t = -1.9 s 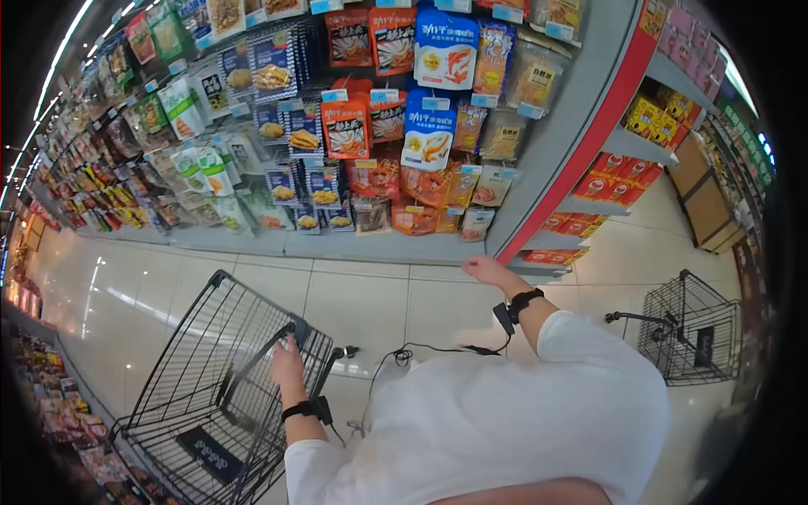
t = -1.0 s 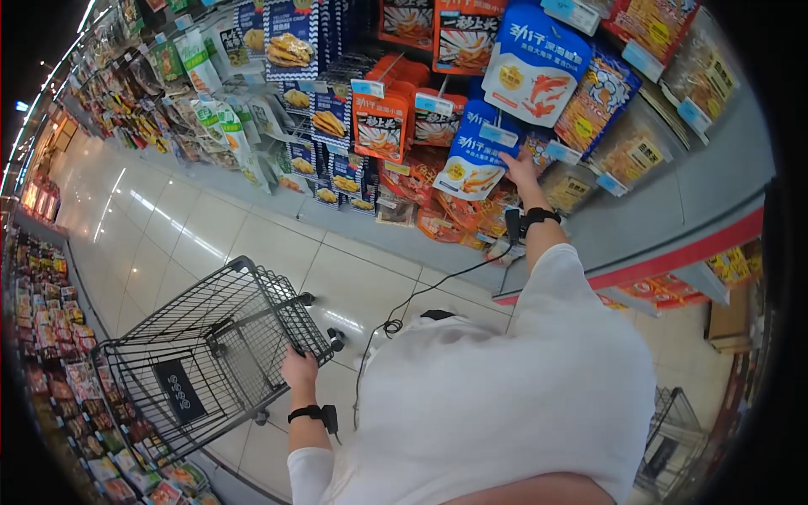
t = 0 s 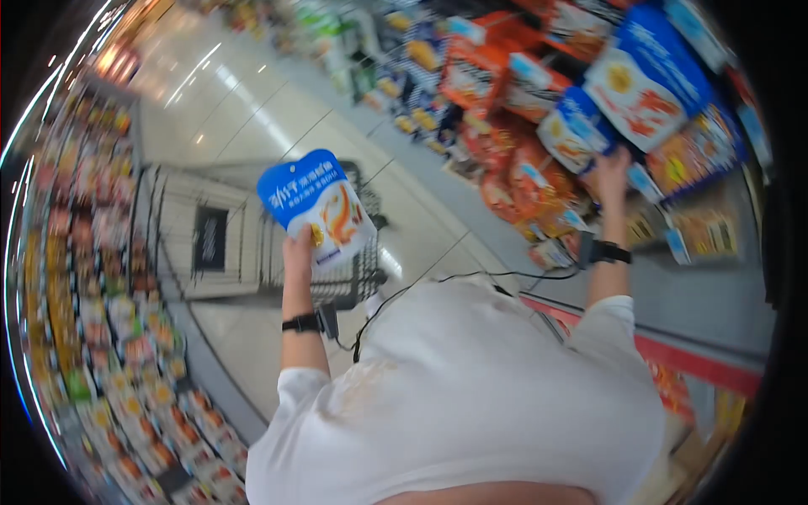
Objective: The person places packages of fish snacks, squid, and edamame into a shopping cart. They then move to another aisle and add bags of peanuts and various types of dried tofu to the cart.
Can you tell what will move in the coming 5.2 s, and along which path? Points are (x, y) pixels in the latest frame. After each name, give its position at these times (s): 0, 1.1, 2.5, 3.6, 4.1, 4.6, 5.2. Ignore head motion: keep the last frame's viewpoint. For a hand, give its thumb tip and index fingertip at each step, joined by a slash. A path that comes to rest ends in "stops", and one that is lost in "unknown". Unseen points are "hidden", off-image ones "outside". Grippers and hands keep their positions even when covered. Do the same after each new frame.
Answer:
blue and white fish snack pouch: (316, 208) (334, 254) hidden hidden hidden hidden hidden
second blue and white fish snack pouch: (578, 131) (516, 192) (338, 240) stops
blue and orange Bento squid packet 1: (616, 178) (616, 178) (593, 173) (496, 230) (482, 233) (535, 203) (491, 153)
blue and orange Bento squid packet 2: hidden hidden hidden (616, 172) (594, 201) (531, 251) (493, 217)
left hand: (306, 225)/(311, 225) (329, 264)/(330, 265) (413, 244)/(411, 240) (497, 240)/(499, 234) (474, 241)/(475, 234) (513, 255)/(516, 249) (483, 227)/(483, 218)
right hand: (599, 154)/(620, 148) (541, 191)/(537, 184) (617, 179)/(623, 185) (626, 176)/(641, 178) (625, 206)/(620, 200) (586, 210)/(568, 207) (628, 176)/(635, 177)

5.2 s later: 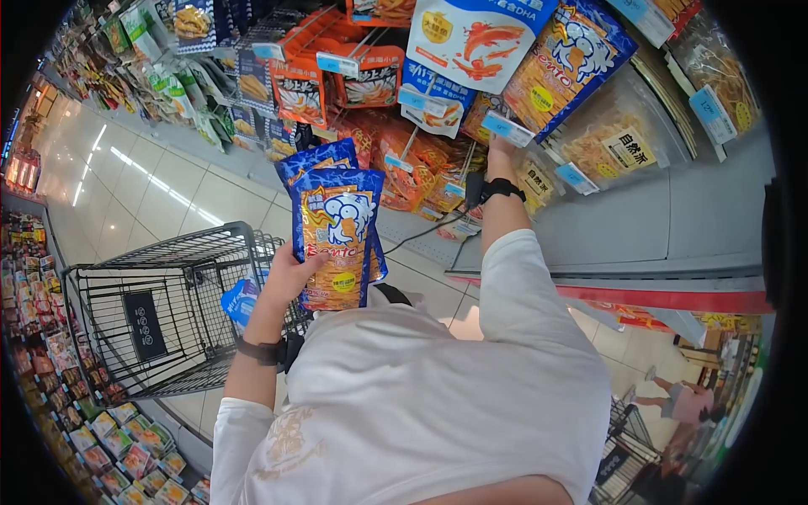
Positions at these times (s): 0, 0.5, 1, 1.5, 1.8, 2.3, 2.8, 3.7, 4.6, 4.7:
blue and orange Bento squid packet 1: (321, 170) (330, 173) (397, 174) hidden hidden hidden hidden hidden hidden hidden
blue and orange Bento squid packet 2: (336, 240) (334, 248) (397, 192) hidden hidden hidden hidden hidden hidden hidden
blue and orange Bento squid packet 3: (481, 119) (456, 152) (387, 253) (338, 231) (338, 239) (331, 231) (368, 243) hidden hidden hidden
blue and orange Bento squid packet 4: hidden hidden hidden hidden hidden (458, 139) (460, 203) (273, 267) (175, 308) (189, 303)
left hand: (327, 255)/(327, 244) (318, 261)/(308, 226) (361, 262)/(367, 230) (319, 255)/(308, 215) (314, 257)/(319, 237) (316, 253)/(319, 233) (343, 254)/(352, 214) (249, 286)/(250, 262) (163, 322)/(170, 311) (177, 317)/(184, 308)
right hand: (499, 125)/(508, 122) (491, 148)/(488, 150) (429, 217)/(423, 203) (493, 124)/(503, 121) (494, 130)/(504, 128) (500, 130)/(505, 125) (493, 197)/(484, 191) (491, 124)/(502, 117) (498, 152)/(495, 148) (497, 155)/(495, 150)

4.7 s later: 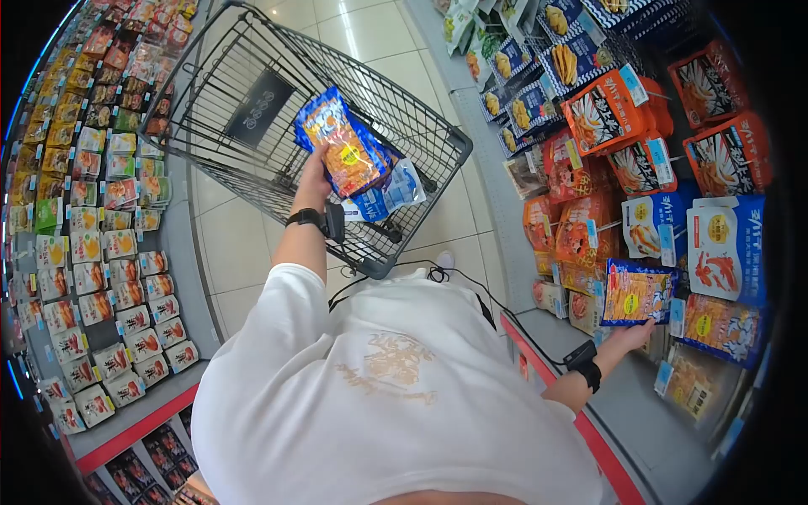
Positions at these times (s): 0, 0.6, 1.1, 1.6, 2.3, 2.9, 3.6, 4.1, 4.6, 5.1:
black wire shopping cart: (313, 136) (313, 136) (313, 136) (313, 136) (313, 136) (292, 146) (325, 134) (329, 129) stops
blue and orange Bento squid packet 4: (341, 141) (392, 164) (392, 206) (389, 195) stops
blue and orange Bento squid packet 5: (638, 294) (598, 329) (568, 313) (529, 258) (437, 162) (384, 157) stops
clear bag of shredded squid 1: (643, 330) (643, 330) (643, 330) (643, 330) (643, 330) (643, 330) (643, 330) (642, 331) (635, 328) (585, 337)
left hand: (327, 144)/(338, 143) (379, 161)/(381, 165) (382, 202)/(363, 209) (385, 219)/(378, 217) (327, 160)/(332, 168) (329, 221)/(329, 211) (425, 273)/(418, 249) (528, 279)/(528, 252) (560, 307)/(562, 289) (586, 338)/(585, 332)
right hand: (654, 318)/(653, 311) (616, 334)/(613, 322) (583, 311)/(582, 300) (513, 244)/(512, 233) (353, 139)/(364, 138) (436, 163)/(443, 156) (631, 348)/(631, 368) (639, 348)/(640, 367) (643, 343)/(646, 346) (605, 346)/(605, 335)

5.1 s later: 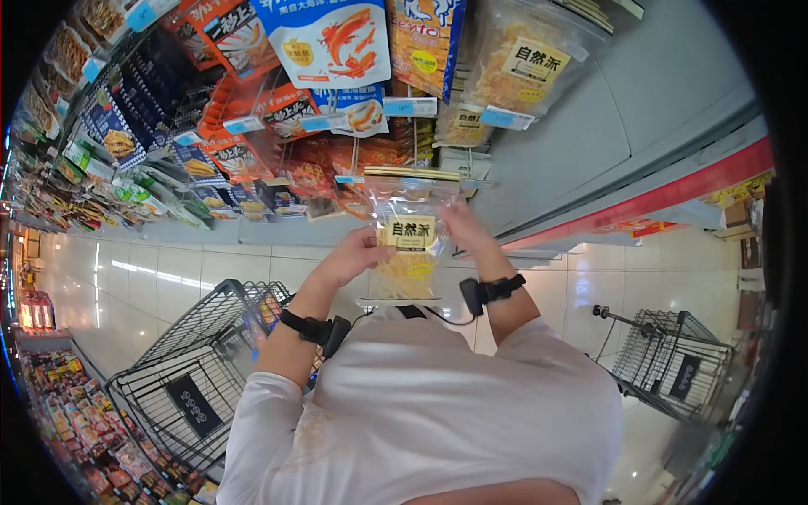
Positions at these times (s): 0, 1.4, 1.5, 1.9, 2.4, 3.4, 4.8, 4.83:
clear bag of shredded squid 1: (408, 240) (372, 260) (371, 258) (383, 254) (397, 258) (206, 374) (216, 366) (219, 366)
clear bag of shredded squid 2: (465, 125) (438, 126) (426, 124) (443, 159) (383, 199) (182, 402) hidden hidden
clear bag of shredded squid 3: hidden hidden hidden hidden (456, 113) (435, 140) (296, 401) (294, 401)
left hand: (393, 251)/(395, 244) (351, 273)/(355, 251) (349, 272)/(356, 255) (361, 266)/(368, 248) (372, 270)/(378, 244) (196, 391)/(200, 388) (219, 384)/(220, 385) (223, 383)/(224, 385)
right hand: (429, 212)/(424, 206) (472, 114)/(485, 107) (467, 123)/(469, 124) (479, 174)/(476, 171) (436, 211)/(427, 208) (471, 122)/(473, 113) (287, 413)/(289, 390) (285, 413)/(286, 390)

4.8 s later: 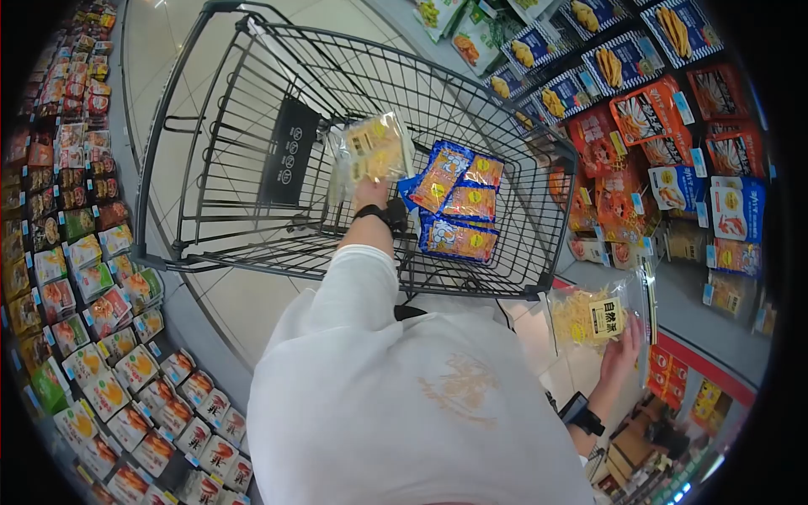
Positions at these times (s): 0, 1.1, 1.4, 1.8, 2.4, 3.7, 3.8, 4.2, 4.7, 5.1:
black wire shopping cart: (357, 170) (357, 170) (357, 170) (374, 170) (387, 126) stops
clear bag of shredded squid 1: (371, 151) (386, 140) stops
clear bag of shredded squid 3: (596, 316) (509, 204) (404, 200) (347, 153) stops
yellow Bento squid packet 1: hidden hidden hidden hidden (661, 264) (657, 272) (658, 275) (655, 279) (638, 269) (637, 278)
yellow Bento squid packet 2: hidden hidden hidden hidden hidden hidden hidden (669, 252) (640, 235) (641, 240)
left hand: (385, 179)/(375, 180) (363, 146)/(371, 146) (338, 188)/(341, 185) (412, 253)/(400, 250) (440, 233)/(425, 226) (586, 256)/(596, 237) (589, 259)/(598, 241) (634, 283)/(636, 266) (617, 274)/(613, 267) (616, 279)/(614, 273)
right hand: (628, 330)/(631, 313) (536, 213)/(529, 202) (464, 195)/(469, 184) (563, 205)/(556, 199) (646, 258)/(642, 254) (644, 273)/(642, 273) (640, 282)/(639, 280) (638, 285)/(635, 279) (634, 246)/(641, 240) (637, 248)/(638, 246)

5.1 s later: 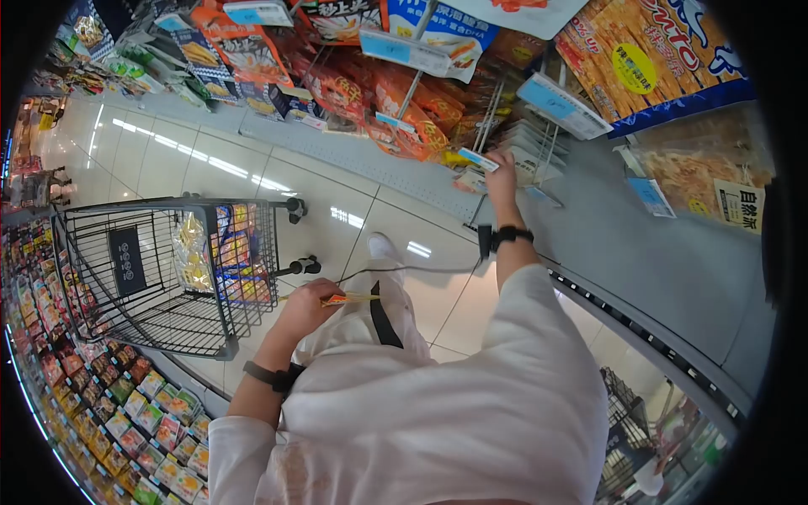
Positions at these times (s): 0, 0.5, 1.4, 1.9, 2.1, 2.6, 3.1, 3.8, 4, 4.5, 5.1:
black wire shopping cart: (170, 271) (170, 271) (170, 271) (170, 271) (170, 271) (170, 271) (170, 271) (140, 261) (133, 260) (140, 259) (145, 250)
yellow Bento squid packet 1: (347, 299) (391, 265) (335, 264) (346, 270) (325, 251) (193, 273) (187, 252) (173, 236) stops
yellow Bento squid packet 2: (462, 158) (406, 263) (341, 269) (354, 275) (332, 252) (197, 248) (196, 263) (196, 230) (197, 221) stops
bunch of yellow Bento squid packets: hidden (482, 137) (471, 138) (465, 148) (454, 174) (391, 269) (223, 383) (139, 300) (187, 298) (176, 305) (176, 305)
left hand: (340, 305)/(338, 295) (380, 277)/(383, 237) (318, 280)/(325, 267) (324, 291)/(330, 280) (291, 289)/(294, 276) (143, 307)/(142, 296) (135, 289)/(136, 282) (154, 342)/(155, 344) (147, 339)/(151, 342) (150, 332)/(155, 317) (155, 321)/(160, 312)
right hand: (489, 162)/(491, 156) (427, 270)/(420, 261) (490, 135)/(495, 126) (482, 149)/(478, 144) (479, 178)/(482, 175) (433, 271)/(438, 266) (280, 403)/(285, 398) (149, 309)/(151, 301) (188, 314)/(201, 312) (178, 348)/(187, 337) (179, 339)/(189, 335)

